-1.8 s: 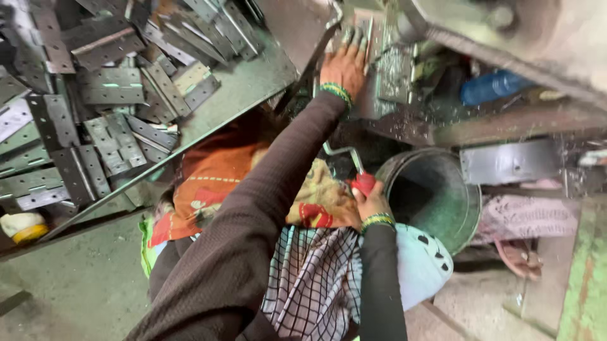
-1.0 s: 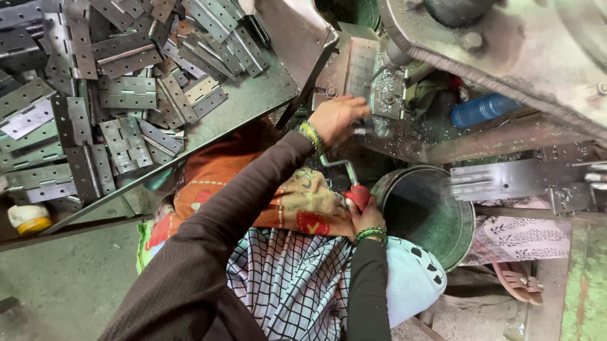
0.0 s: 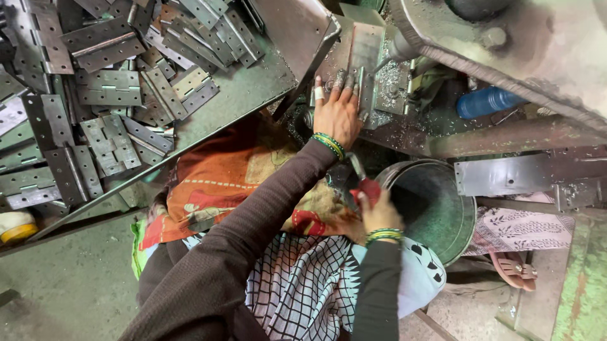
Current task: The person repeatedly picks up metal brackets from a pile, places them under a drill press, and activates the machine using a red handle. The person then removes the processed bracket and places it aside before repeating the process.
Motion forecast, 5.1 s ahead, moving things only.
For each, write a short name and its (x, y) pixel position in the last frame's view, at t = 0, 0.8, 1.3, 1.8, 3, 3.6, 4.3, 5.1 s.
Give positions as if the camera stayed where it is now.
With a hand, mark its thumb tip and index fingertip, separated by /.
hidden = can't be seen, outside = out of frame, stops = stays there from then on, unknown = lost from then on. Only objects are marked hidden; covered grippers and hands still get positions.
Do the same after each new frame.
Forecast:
metal hinge bracket: (358, 89) (361, 80) (361, 77) (362, 67) (366, 41) hidden hidden hidden
metal hinge bracket: (194, 88) (194, 88) (194, 88) (194, 88) (194, 88) (194, 88) (216, 100) (208, 104)
left hand: (356, 118)/(353, 95) (362, 106)/(360, 86) (360, 107)/(359, 88) (354, 96)/(356, 76) (359, 95)/(359, 72) (238, 97)/(236, 78) (213, 101)/(202, 76) (216, 104)/(201, 87)

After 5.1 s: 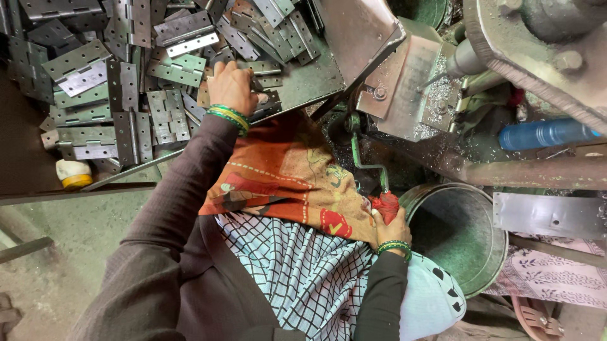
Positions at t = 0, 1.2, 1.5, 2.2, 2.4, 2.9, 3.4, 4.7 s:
red-handled drill press lever: (386, 206) (382, 207) (385, 208) (389, 209) (403, 204) (386, 211) (406, 199) (405, 200)
metal hinge bracket: (256, 95) (411, 129) (411, 123) (405, 101) (405, 101) (405, 99) (407, 103) (411, 85)
left hand: (261, 97)/(251, 79) (401, 114)/(404, 93) (416, 150)/(413, 111) (401, 133)/(403, 95) (403, 131)/(405, 90) (397, 128)/(403, 98) (395, 134)/(399, 106) (397, 112)/(404, 88)
right hand: (373, 212)/(398, 207) (373, 214)/(395, 212) (374, 215)/(402, 208) (377, 211)/(403, 210) (393, 211)/(418, 213) (377, 216)/(400, 213) (395, 205)/(421, 210) (396, 208)/(420, 211)

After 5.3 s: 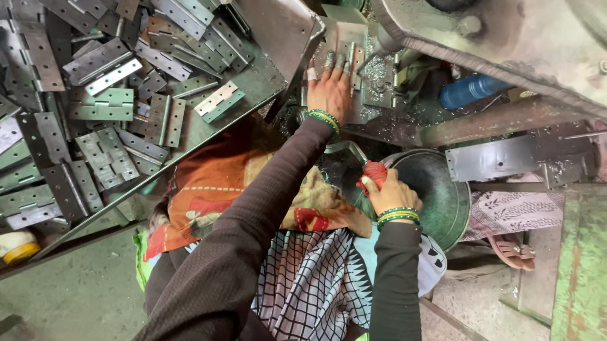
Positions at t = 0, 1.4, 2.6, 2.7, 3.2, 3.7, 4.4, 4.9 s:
red-handled drill press lever: (374, 175) (365, 187) (368, 184) (357, 189) (363, 187) (369, 177) (351, 185) (354, 187)
metal hinge bracket: (350, 66) (350, 65) (351, 53) (351, 51) (351, 50) (349, 68) (366, 86) (347, 97)
left hand: (344, 91)/(343, 73) (344, 93)/(345, 76) (345, 75)/(346, 59) (345, 74)/(346, 61) (339, 80)/(343, 60) (355, 106)/(344, 66) (366, 93)/(365, 76) (346, 115)/(344, 86)
right hand: (366, 182)/(391, 181) (356, 186)/(378, 185) (360, 189)/(382, 184) (350, 191)/(370, 185) (355, 192)/(379, 188) (362, 186)/(386, 183) (342, 194)/(364, 185) (346, 195)/(366, 187)

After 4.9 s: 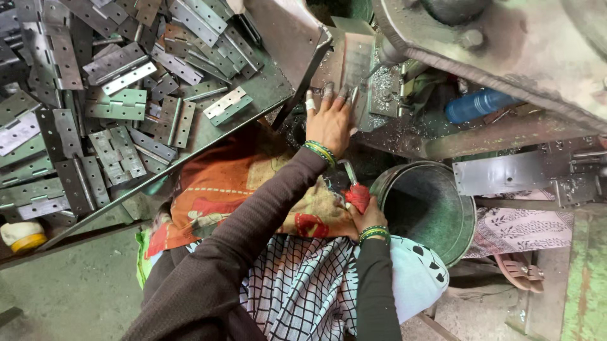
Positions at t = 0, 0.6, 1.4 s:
red-handled drill press lever: (358, 197) (363, 198) (371, 194)
metal hinge bracket: (353, 106) (356, 96) (354, 91)
right hand: (349, 204)/(370, 197) (355, 203)/(378, 194) (365, 204)/(387, 200)

